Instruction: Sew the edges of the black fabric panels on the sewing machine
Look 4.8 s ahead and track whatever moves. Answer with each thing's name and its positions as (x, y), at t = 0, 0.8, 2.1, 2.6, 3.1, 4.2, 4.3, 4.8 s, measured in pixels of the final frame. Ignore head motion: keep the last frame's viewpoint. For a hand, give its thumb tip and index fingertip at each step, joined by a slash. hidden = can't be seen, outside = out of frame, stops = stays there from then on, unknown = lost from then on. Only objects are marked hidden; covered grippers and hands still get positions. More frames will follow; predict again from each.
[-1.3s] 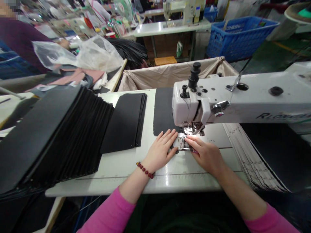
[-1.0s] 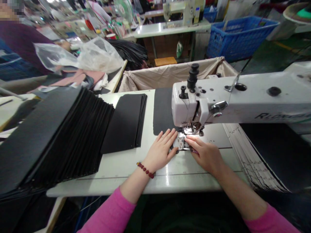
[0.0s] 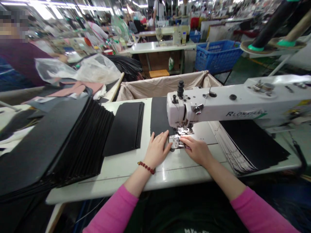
black fabric panel: (161, 116) (152, 167) (159, 168) (158, 166) (156, 164) (163, 166) stops
metal thread snips: (184, 146) (185, 155) (204, 174) hidden hidden (212, 183) stops
left hand: (171, 143)/(169, 132) (132, 203)/(154, 178) (196, 181)/(197, 184) unknown
right hand: (187, 146)/(180, 139) (188, 156)/(179, 147) (206, 178)/(206, 181) unknown

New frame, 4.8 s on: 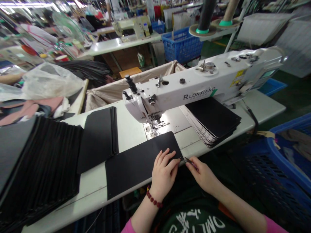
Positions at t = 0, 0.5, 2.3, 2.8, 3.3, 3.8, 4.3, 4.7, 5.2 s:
black fabric panel: (141, 164) (141, 163) hidden (5, 171) outside stops
black fabric panel: (214, 116) (214, 116) (214, 116) (214, 116) (201, 133) (154, 183) (158, 176) (159, 172) (158, 171)
metal thread snips: (190, 162) (190, 163) (194, 149) (180, 151) (168, 152) (157, 153) (160, 140) stops
left hand: (175, 164)/(181, 161) (181, 160)/(182, 162) unknown
right hand: (188, 164)/(189, 168) (191, 165)/(192, 169) (188, 154)/(182, 145) unknown

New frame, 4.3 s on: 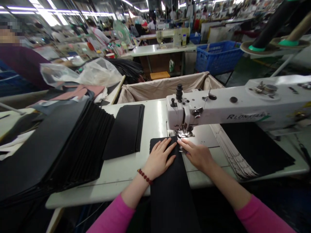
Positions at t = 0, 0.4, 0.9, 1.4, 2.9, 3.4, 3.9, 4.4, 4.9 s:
black fabric panel: (170, 188) (171, 183) (171, 182) (170, 179) (167, 141) (163, 131) (161, 122) (161, 120) (160, 120)
left hand: (174, 156)/(177, 144) (176, 153)/(177, 141) (176, 153)/(177, 141) (175, 152)/(177, 141) (171, 151)/(177, 144) (171, 150)/(176, 144) (171, 148)/(175, 140) (173, 148)/(174, 136) (173, 148)/(174, 135)

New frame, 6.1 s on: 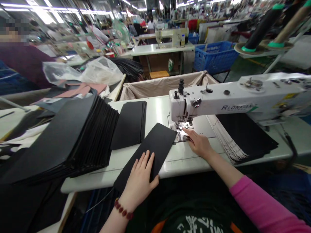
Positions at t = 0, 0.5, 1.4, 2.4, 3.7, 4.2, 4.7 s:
black fabric panel: (147, 157) (157, 159) (155, 159) (156, 159) (163, 182) (41, 109) (64, 128)
metal thread snips: (187, 138) (197, 149) (211, 167) (201, 168) (219, 156) (242, 158) (267, 161)
left hand: (156, 173)/(155, 154) (177, 172)/(181, 159) (194, 165)/(194, 166) (195, 166)/(195, 169) (120, 169)/(123, 161) outside/(6, 141) (64, 160)/(64, 144)
right hand: (190, 140)/(183, 129) (200, 152)/(192, 143) (208, 169)/(207, 166) (201, 171)/(203, 173) (211, 156)/(207, 155) unknown

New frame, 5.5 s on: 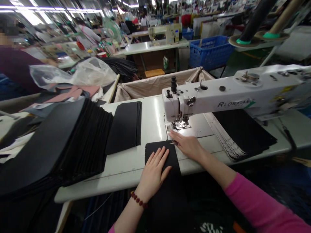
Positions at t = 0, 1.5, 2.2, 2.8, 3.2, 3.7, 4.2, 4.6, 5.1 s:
black fabric panel: (165, 184) (170, 168) (171, 165) (168, 153) (167, 142) (164, 130) (160, 122) (159, 117) (158, 114)
metal thread snips: (175, 142) (181, 142) stops
left hand: (170, 167)/(170, 151) (175, 145)/(176, 134) (174, 144)/(176, 135) (173, 144)/(176, 136) (173, 144)/(176, 136) (171, 142)/(175, 136) (171, 142)/(175, 136) (171, 141)/(173, 132) (172, 141)/(172, 128)
right hand: (177, 143)/(170, 134) (185, 141)/(177, 131) stops

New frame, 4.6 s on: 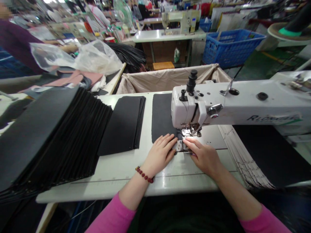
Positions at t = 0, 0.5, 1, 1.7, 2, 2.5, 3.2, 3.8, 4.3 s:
black fabric panel: (164, 118) (164, 114) (163, 114) (163, 115) (160, 116) (158, 121) (152, 110) (154, 169) (162, 180)
metal thread snips: (188, 151) (189, 151) (189, 151) (190, 150) (191, 150) (191, 151) (192, 150) (193, 154) (192, 170)
left hand: (175, 150)/(179, 139) (177, 150)/(178, 135) (176, 149)/(177, 134) (175, 148)/(177, 135) (171, 141)/(168, 132) (173, 147)/(169, 132) (171, 125)/(170, 116) (161, 219)/(172, 204) (127, 205)/(134, 200)
right hand: (194, 152)/(184, 140) (193, 152)/(184, 140) (193, 152)/(184, 141) (193, 152)/(185, 141) (193, 152)/(185, 142) (194, 153)/(187, 144) (195, 153)/(188, 144) (193, 155)/(185, 146) (195, 171)/(185, 160)

